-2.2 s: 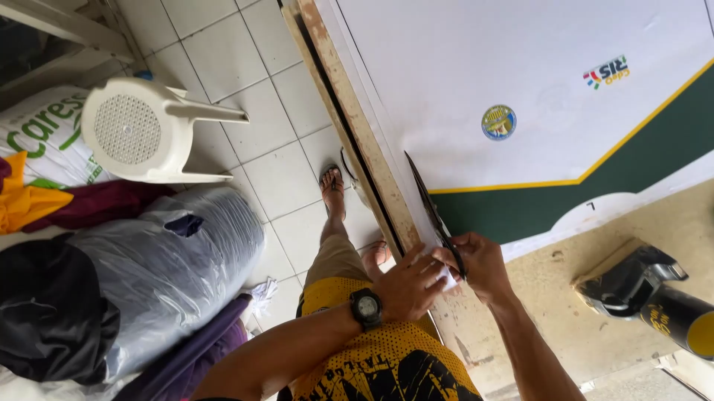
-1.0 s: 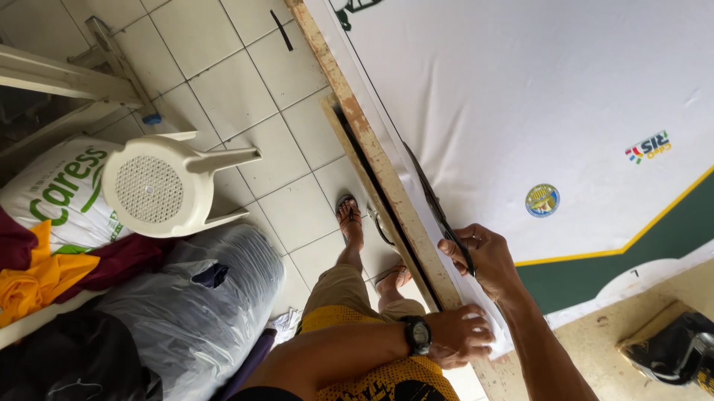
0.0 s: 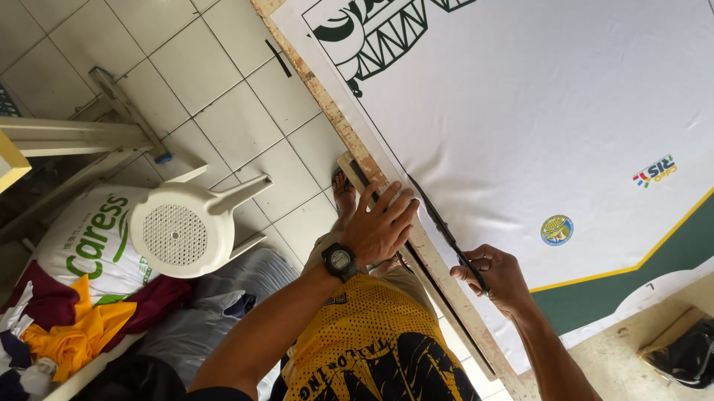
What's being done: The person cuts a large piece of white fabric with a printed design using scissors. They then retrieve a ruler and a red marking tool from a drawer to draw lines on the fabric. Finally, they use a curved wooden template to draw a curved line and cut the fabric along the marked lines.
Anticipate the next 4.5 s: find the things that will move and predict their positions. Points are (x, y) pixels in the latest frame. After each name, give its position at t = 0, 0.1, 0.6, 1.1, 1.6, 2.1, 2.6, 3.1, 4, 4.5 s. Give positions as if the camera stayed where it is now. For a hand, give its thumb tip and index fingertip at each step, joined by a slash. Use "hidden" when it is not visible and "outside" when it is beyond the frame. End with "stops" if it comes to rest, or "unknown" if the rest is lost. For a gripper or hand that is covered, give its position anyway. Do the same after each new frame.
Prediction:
black tailor scissors: (448, 234) (449, 233) (435, 211) (414, 175) (404, 161) (394, 144) (381, 121) (357, 85) (323, 24) (569, 247)
white printed fabric panel: (524, 162) (524, 161) (529, 152) (529, 154) (528, 140) (530, 131) (531, 121) (535, 111) (546, 95) (537, 100)
white fabric offcut strip: hidden hidden hidden hidden hidden hidden hidden hidden (379, 150) (439, 232)
left hand: (412, 224)/(418, 202) (412, 223)/(418, 201) (411, 220)/(416, 200) (407, 219)/(416, 197) (373, 174)/(377, 157) (349, 111)/(350, 87) (348, 108)/(347, 88) (345, 106)/(346, 89) (351, 108)/(349, 97) (431, 233)/(436, 229)
right hand: (452, 271)/(462, 261) (453, 272)/(463, 260) (435, 243)/(447, 236) (417, 210)/(429, 201) (405, 191)/(419, 186) (394, 174)/(409, 169) (381, 152)/(397, 148) (357, 110)/(377, 113) (326, 50)/(353, 58) (556, 296)/(551, 283)

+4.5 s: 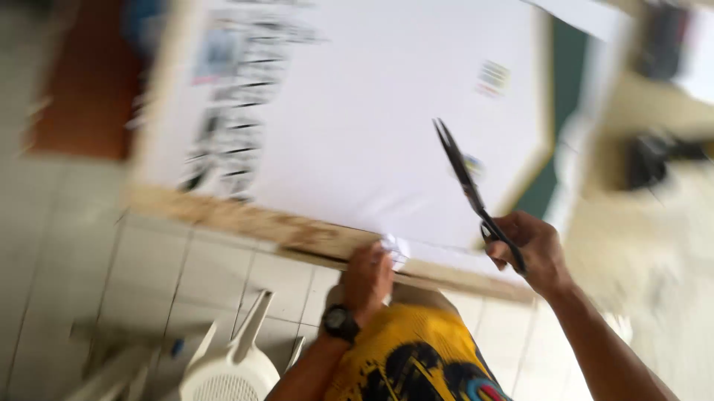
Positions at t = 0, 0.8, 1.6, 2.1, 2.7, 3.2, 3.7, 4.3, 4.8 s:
black tailor scissors: (477, 200) outside (604, 356) (274, 272) (216, 262) (166, 217) (166, 217) (181, 183) (180, 156)
white printed fabric panel: (379, 117) (379, 117) (379, 117) (379, 117) (388, 146) (359, 167) (360, 170) (364, 169) (373, 161)
white fabric offcut strip: (393, 252) (645, 349) hidden hidden hidden hidden hidden hidden hidden
left hand: (388, 257)/(388, 252) (659, 346)/(655, 343) (382, 314)/(383, 310) (149, 225)/(146, 208) (181, 146)/(182, 129) (168, 155)/(174, 127) (170, 156)/(177, 126) (175, 161)/(183, 121) (170, 158)/(186, 126)
right hand: (491, 247)/(492, 234) outside (571, 393)/(597, 375) (267, 322)/(292, 293) (194, 293)/(223, 288) (121, 233)/(165, 234) (125, 228)/(164, 235) (142, 200)/(174, 212) (143, 169)/(172, 188)

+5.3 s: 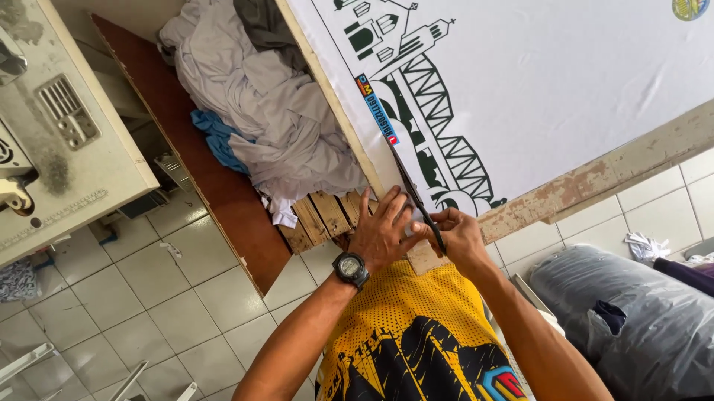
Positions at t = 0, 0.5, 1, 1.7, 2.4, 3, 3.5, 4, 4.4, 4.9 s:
black tailor scissors: (418, 200) (406, 175) (387, 133) (370, 98) (355, 70) (333, 37) (315, 6) outside outside (509, 132)
white printed fabric panel: (524, 89) (521, 76) (519, 77) (519, 65) (515, 62) (514, 62) (513, 60) (512, 55) (521, 45) (543, 14)
white fabric offcut strip with black line: hidden hidden hidden (405, 208) (397, 195) (378, 161) (373, 150) (369, 138) (375, 141) (386, 186)
left hand: (425, 232)/(411, 208) (423, 232)/(412, 206) (419, 233)/(411, 207) (361, 110)/(338, 61) (361, 106)/(331, 56) (362, 102)/(334, 59) (361, 105)/(338, 56) (359, 103)/(335, 57) (361, 105)/(336, 64) (392, 205)/(387, 195)
right hand: (415, 226)/(429, 223) (408, 202)/(422, 201) (387, 162)/(403, 167) (373, 130)/(391, 143) (360, 111)/(379, 121) (336, 75)/(360, 85) (322, 53)/(340, 57) (302, 14)/(330, 26) outside/(321, 3) (502, 188)/(501, 193)

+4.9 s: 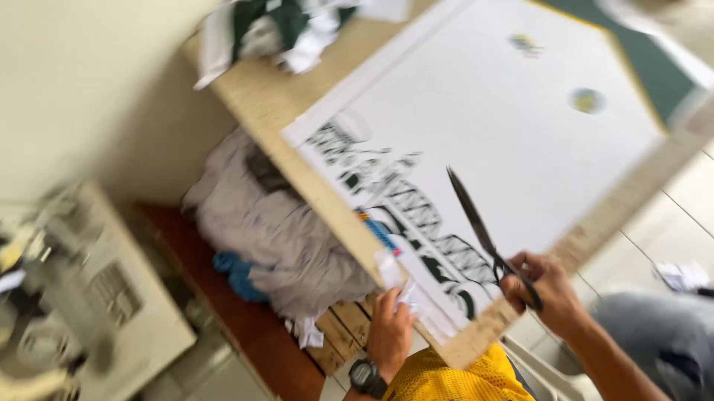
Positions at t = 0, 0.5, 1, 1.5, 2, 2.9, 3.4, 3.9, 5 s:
black tailor scissors: (491, 245) (700, 302) outside outside outside outside stops
white printed fabric panel: (491, 156) (491, 156) (491, 156) (491, 156) (491, 156) (503, 112) (542, 170) (540, 171) (544, 161)
white fabric offcut strip with black line: (404, 287) (529, 314) (678, 151) outside stops
left hand: (416, 310)/(409, 302) (588, 342)/(586, 332) outside outside (607, 287)/(596, 282) (467, 336)/(469, 318) outside (423, 286)/(420, 289) (381, 248)/(382, 248)
right hand: (504, 283)/(506, 285) outside/(704, 323) outside outside outside (704, 83)/(688, 89) outside unknown

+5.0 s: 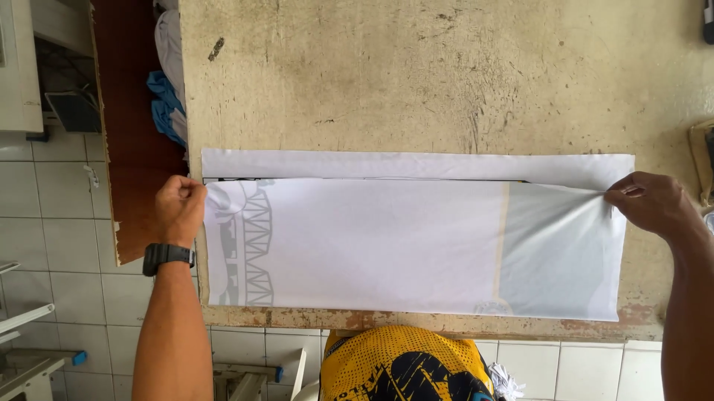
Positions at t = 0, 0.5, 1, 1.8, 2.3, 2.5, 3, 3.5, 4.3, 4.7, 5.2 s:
white printed fabric panel: (413, 236) (418, 237) (423, 231) (404, 236) (411, 232) (410, 232) (414, 229) (412, 254) (463, 322) stops
wooden drawer: (476, 348) (476, 348) (476, 348) (476, 348) (476, 348) (476, 348) (476, 348) (476, 348) (464, 303) (472, 336) (482, 375)
black smartphone: hidden hidden hidden hidden hidden hidden hidden hidden hidden (449, 305) (454, 362)
left hand: (198, 190)/(201, 191) (202, 198)/(196, 207) (214, 188)/(208, 174) (211, 182)/(205, 168) (211, 184)/(204, 173) (212, 186)/(206, 172) (237, 189)/(237, 183) (365, 328)/(358, 292) (462, 323)/(459, 305) (471, 381)/(463, 356) outside/(473, 399)
right hand: (609, 197)/(611, 196) (593, 185)/(590, 170) (599, 184)/(606, 184) (601, 195)/(602, 193) (604, 187)/(606, 187) (604, 188)/(604, 186) (618, 235)/(603, 210) (594, 342)/(592, 309) outside outside outside

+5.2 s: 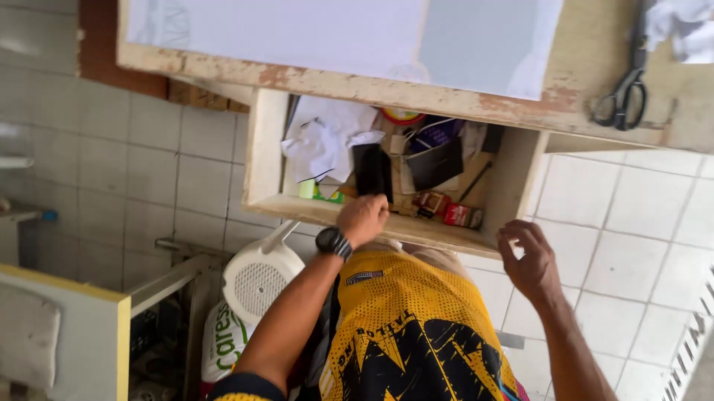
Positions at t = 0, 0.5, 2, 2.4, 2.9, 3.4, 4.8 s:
wooden drawer: (390, 173) (390, 173) (390, 173) (390, 173) (390, 173) (378, 169) (401, 188)
brown wooden ruler: hidden hidden (582, 291) (561, 282) (557, 278) (530, 270) (510, 265)
black smartphone: (369, 170) (366, 168) (372, 156) stops
flat black wallet: (435, 164) (435, 164) (419, 169) (412, 174) (437, 188) (423, 200) (423, 200)
small dark red box: (431, 203) (431, 203) (424, 209) (389, 199) (339, 185) (339, 185) hidden
left hand: (385, 214)/(383, 213) (395, 203)/(402, 202) (418, 203)/(423, 193) (350, 171)/(352, 158) (420, 182)/(433, 160) (359, 232)/(394, 218) (436, 85)/(436, 77)
right hand: (500, 238)/(499, 232) (540, 307)/(540, 309) (570, 326)/(579, 328) (555, 314)/(561, 313) (549, 310)/(560, 307) (511, 251)/(515, 268) (479, 262)/(493, 260)

